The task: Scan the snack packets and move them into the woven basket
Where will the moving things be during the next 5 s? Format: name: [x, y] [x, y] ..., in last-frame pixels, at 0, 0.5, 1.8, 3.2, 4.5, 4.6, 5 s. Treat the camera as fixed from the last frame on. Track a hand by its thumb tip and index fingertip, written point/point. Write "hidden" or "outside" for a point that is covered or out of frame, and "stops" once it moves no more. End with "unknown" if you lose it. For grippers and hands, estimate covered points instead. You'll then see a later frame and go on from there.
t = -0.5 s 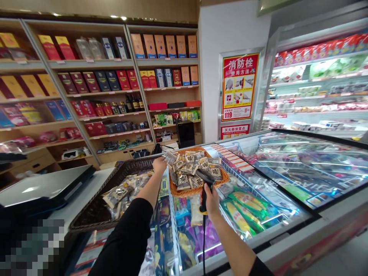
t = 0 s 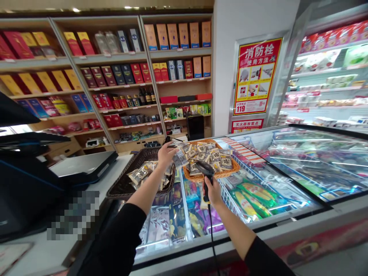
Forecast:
small clear snack packet: [179, 156] hidden [163, 157] hidden hidden hidden hidden
small clear snack packet: hidden hidden hidden [180, 158] [170, 164] [170, 163] hidden

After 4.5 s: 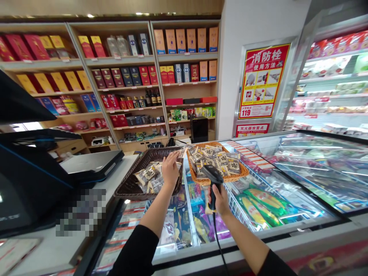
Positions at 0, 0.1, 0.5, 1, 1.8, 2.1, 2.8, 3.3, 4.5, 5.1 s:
black corded barcode scanner: [214, 178] [217, 177] [219, 177] [220, 175] [213, 175] [206, 178] [202, 179] [221, 176] [204, 180] [203, 181]
small clear snack packet: hidden hidden hidden hidden [188, 154] [181, 158] [182, 159] [177, 158] hidden hidden
left hand: [176, 162]/[180, 154] [175, 168]/[178, 160] [167, 171]/[163, 163] [173, 165]/[174, 159] [186, 158]/[184, 159] [183, 164]/[176, 166] [182, 165]/[176, 165] [178, 163]/[177, 153] [180, 160]/[181, 160] [177, 160]/[178, 157]
right hand: [213, 184]/[211, 189] [216, 182]/[214, 187] [218, 180]/[216, 185] [219, 178]/[217, 183] [211, 183]/[211, 188] [205, 188]/[206, 191] [203, 189]/[204, 193] [221, 178]/[219, 184] [204, 189]/[205, 190] [203, 190]/[204, 192]

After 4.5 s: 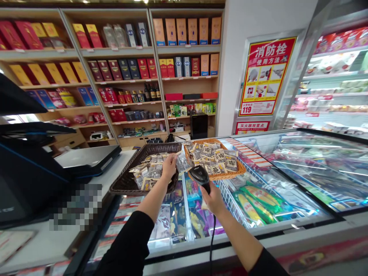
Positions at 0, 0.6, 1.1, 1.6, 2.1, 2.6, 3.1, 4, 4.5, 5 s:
black corded barcode scanner: [201, 177] [199, 178] [217, 175] [218, 173] [201, 177] [199, 177] [204, 176] [230, 172] [226, 171] [202, 174]
small clear snack packet: hidden hidden hidden hidden [185, 157] [184, 158] [170, 155] hidden hidden hidden
small clear snack packet: hidden hidden hidden hidden hidden hidden hidden hidden [211, 164] [181, 157]
left hand: [177, 157]/[178, 156] [174, 157]/[175, 154] [180, 159]/[182, 155] [208, 166]/[204, 164] [186, 158]/[183, 160] [183, 159]/[182, 160] [169, 157]/[169, 155] [214, 172]/[216, 168] [207, 169]/[209, 164] [184, 159]/[179, 161]
right hand: [200, 186]/[201, 188] [199, 188]/[200, 190] [217, 175]/[215, 180] [218, 174]/[216, 179] [201, 185]/[201, 188] [200, 186]/[199, 189] [204, 183]/[204, 188] [229, 173]/[226, 178] [225, 173]/[223, 179] [202, 184]/[203, 189]

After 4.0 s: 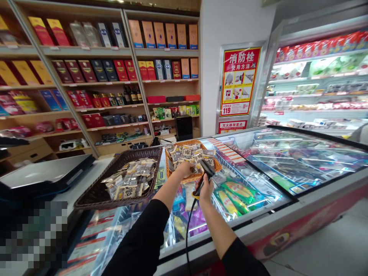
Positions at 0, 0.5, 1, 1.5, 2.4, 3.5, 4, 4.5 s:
black corded barcode scanner: [206, 172] [203, 171] [179, 178] [174, 183] [207, 169] [222, 170] [177, 173] [172, 179]
small clear snack packet: hidden [191, 166] [158, 162] [156, 166] hidden hidden hidden hidden
left hand: [193, 174]/[195, 169] [187, 172]/[189, 166] [162, 164]/[157, 166] [158, 167]/[155, 168] [169, 163]/[173, 156] [199, 164]/[196, 160] [158, 162]/[157, 160] [157, 164]/[157, 162]
right hand: [205, 173]/[203, 178] [202, 174]/[200, 179] [179, 187]/[181, 192] [173, 193]/[177, 196] [207, 169]/[204, 173] [222, 170]/[220, 176] [177, 180]/[179, 185] [172, 186]/[174, 192]

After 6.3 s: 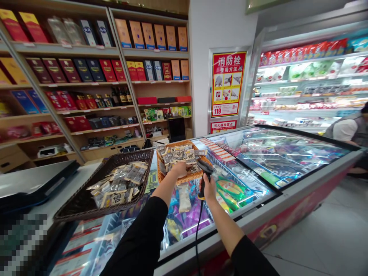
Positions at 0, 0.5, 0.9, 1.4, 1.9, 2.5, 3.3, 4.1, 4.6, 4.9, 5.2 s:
black corded barcode scanner: [205, 170] [205, 170] [204, 172] [166, 180] [169, 182] [176, 179] [201, 172] [169, 179] [168, 181] [168, 181] [171, 182]
small clear snack packet: hidden [190, 165] [182, 160] [154, 168] [154, 168] [131, 168] hidden hidden hidden hidden hidden
small clear snack packet: hidden hidden hidden hidden hidden hidden hidden [153, 165] [154, 165] [153, 165] [141, 168]
left hand: [190, 174]/[193, 167] [187, 170]/[189, 162] [179, 159]/[177, 162] [151, 166]/[147, 166] [151, 166]/[148, 168] [129, 166]/[122, 161] [187, 171]/[183, 170] [150, 168]/[147, 165] [150, 169]/[148, 165] [150, 169]/[148, 166] [139, 172]/[134, 165]
right hand: [204, 173]/[204, 180] [204, 173]/[204, 180] [203, 174]/[203, 180] [165, 187]/[168, 190] [169, 190]/[172, 195] [176, 183]/[177, 187] [200, 174]/[200, 178] [169, 184]/[172, 189] [167, 190]/[170, 195] [167, 190]/[170, 195] [170, 188]/[173, 194]

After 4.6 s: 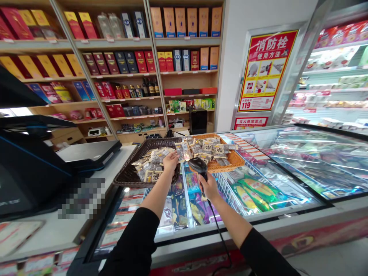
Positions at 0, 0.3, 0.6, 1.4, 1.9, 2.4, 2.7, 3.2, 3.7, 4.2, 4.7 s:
black corded barcode scanner: [198, 167] [198, 167] [201, 169] [235, 160] [240, 162] [241, 163] [220, 161] [201, 165] [200, 167] [204, 164] [221, 160]
small clear snack packet: [184, 151] [183, 151] [172, 152] hidden hidden hidden hidden hidden hidden hidden hidden
small clear snack packet: hidden hidden hidden hidden hidden [207, 146] [188, 145] [182, 147] [183, 147] [179, 147] hidden
left hand: [181, 155]/[178, 151] [181, 155]/[178, 151] [170, 156]/[166, 149] [203, 155]/[205, 152] [227, 154]/[219, 146] [211, 148]/[209, 148] [189, 149]/[185, 150] [182, 148]/[180, 149] [184, 150]/[181, 150] [178, 149]/[176, 146] [182, 154]/[185, 151]
right hand: [198, 175]/[199, 180] [198, 175]/[199, 180] [201, 174]/[202, 179] [233, 162]/[233, 168] [240, 163]/[238, 170] [240, 164]/[238, 170] [219, 166]/[218, 171] [202, 173]/[203, 178] [200, 175]/[201, 179] [204, 173]/[203, 178] [219, 163]/[218, 169]

